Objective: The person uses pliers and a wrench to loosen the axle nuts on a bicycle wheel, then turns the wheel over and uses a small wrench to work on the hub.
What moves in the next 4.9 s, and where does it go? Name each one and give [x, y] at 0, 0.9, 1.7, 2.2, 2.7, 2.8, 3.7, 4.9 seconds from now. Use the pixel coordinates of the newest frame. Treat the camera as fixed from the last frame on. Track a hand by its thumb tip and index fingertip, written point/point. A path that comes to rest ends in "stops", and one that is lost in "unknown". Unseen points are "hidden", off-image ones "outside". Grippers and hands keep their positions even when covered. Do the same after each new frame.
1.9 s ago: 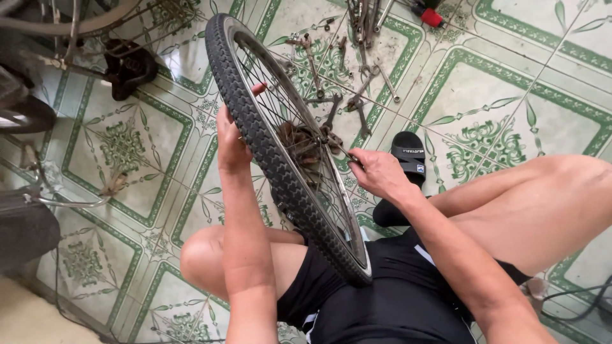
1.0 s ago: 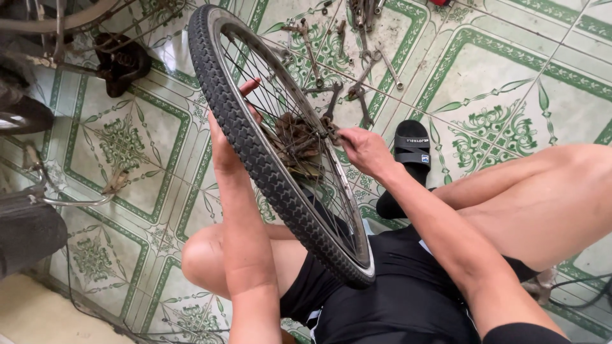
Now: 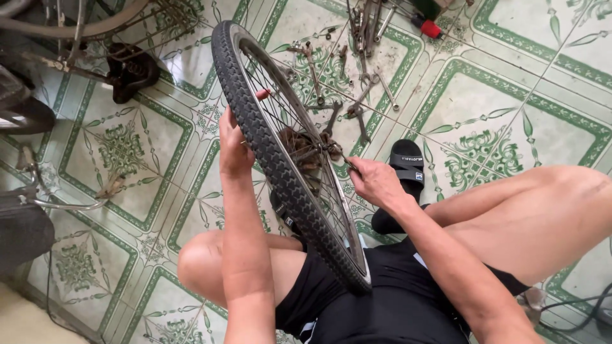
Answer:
bicycle wheel with black knobby tire: [292, 157] [281, 168] [290, 154] stops
small metal wrench: [350, 164] [324, 162] [352, 163] [348, 164] [342, 154] [342, 153] [351, 161] [344, 157]
left hand: [252, 118]/[258, 93] [233, 121]/[249, 106] [252, 123]/[258, 91] stops
right hand: [350, 171]/[347, 160] [329, 170]/[324, 163] [351, 168]/[349, 162] [347, 169]/[344, 158] [345, 160]/[341, 151] [344, 159]/[343, 154] [351, 168]/[350, 159] [343, 159]/[346, 160]

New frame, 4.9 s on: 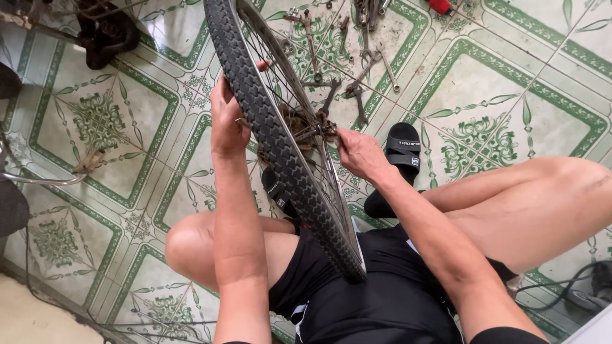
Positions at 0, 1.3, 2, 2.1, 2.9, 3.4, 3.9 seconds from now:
small metal wrench: [338, 138] [344, 140] [338, 136] [338, 137] [325, 119] [344, 134] [337, 137]
right hand: [337, 140]/[341, 141] [343, 145]/[346, 141] [339, 141]/[341, 139] [339, 141]/[341, 139] [330, 122]/[319, 101] [342, 138]/[345, 135] [337, 140]/[337, 137]

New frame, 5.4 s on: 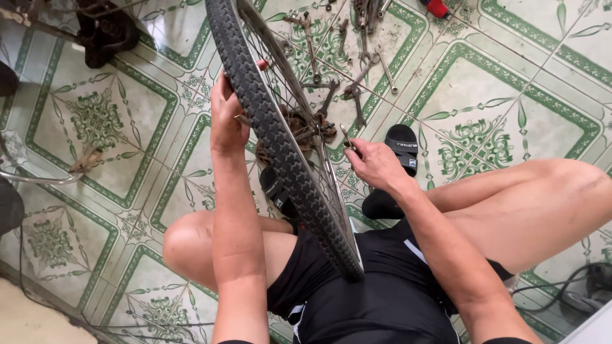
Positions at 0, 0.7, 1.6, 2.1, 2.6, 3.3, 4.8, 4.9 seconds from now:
small metal wrench: [352, 146] [348, 147] [342, 145] [327, 120] [343, 144] [338, 143] [349, 145] [346, 144]
right hand: [347, 152]/[350, 148] [344, 152]/[345, 139] [338, 148]/[340, 140] [329, 125]/[323, 105] [341, 151]/[343, 141] [338, 148]/[336, 137] [345, 154]/[349, 144] [344, 152]/[348, 145]

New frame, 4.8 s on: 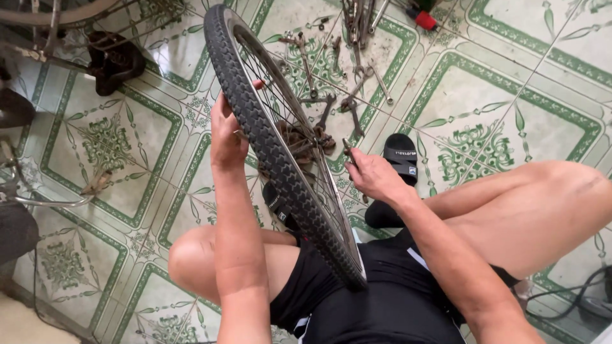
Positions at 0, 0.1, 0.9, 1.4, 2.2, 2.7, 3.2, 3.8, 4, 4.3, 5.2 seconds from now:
small metal wrench: [351, 157] [347, 155] [338, 151] [335, 150] [330, 139] [348, 158] [339, 155] [336, 149] [336, 149] [325, 136] [341, 153]
right hand: [347, 165]/[350, 155] [346, 164]/[350, 156] [336, 157]/[342, 158] [337, 157]/[340, 156] [334, 143]/[330, 135] [344, 163]/[349, 158] [338, 157]/[343, 158] [338, 157]/[338, 147] [339, 155]/[338, 144] [328, 142]/[323, 129] [341, 160]/[339, 148]

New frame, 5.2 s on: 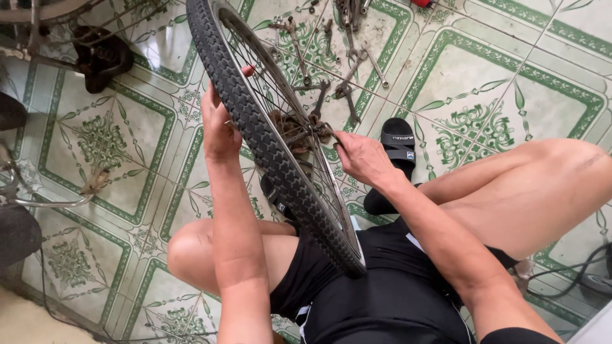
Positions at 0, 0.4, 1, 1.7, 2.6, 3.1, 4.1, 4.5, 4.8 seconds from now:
small metal wrench: [338, 140] [332, 136] [330, 130] [337, 130] [333, 136] [328, 125] [333, 132] [328, 128] [328, 127]
left hand: [235, 97]/[236, 65] [234, 96]/[237, 69] [237, 93]/[242, 65] [228, 89]/[246, 69] [230, 91]/[240, 71] [229, 86]/[244, 66] [232, 96]/[236, 67] stops
right hand: [338, 147]/[335, 135] [336, 142]/[332, 130] [333, 135]/[330, 127] [340, 138]/[336, 126] [332, 138]/[327, 127] [332, 131]/[325, 120] [334, 138]/[329, 124] [331, 135]/[324, 120] [330, 134]/[323, 119]

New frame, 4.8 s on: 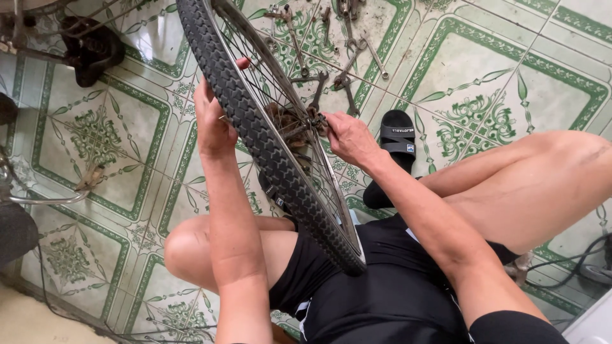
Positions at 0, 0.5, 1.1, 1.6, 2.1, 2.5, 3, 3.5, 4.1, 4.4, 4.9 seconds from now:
small metal wrench: [326, 121] [314, 114] [335, 132] [327, 125] [325, 121] [316, 115] [335, 128] [328, 128] [325, 123] [317, 116] [334, 128]
right hand: [328, 129]/[321, 113] [321, 117]/[310, 99] [334, 137]/[332, 125] [328, 130]/[325, 118] [326, 127]/[319, 113] [320, 114]/[309, 100] [335, 133]/[333, 122] [329, 131]/[324, 118] [326, 127]/[323, 118] [327, 118]/[312, 101] [334, 132]/[330, 120]

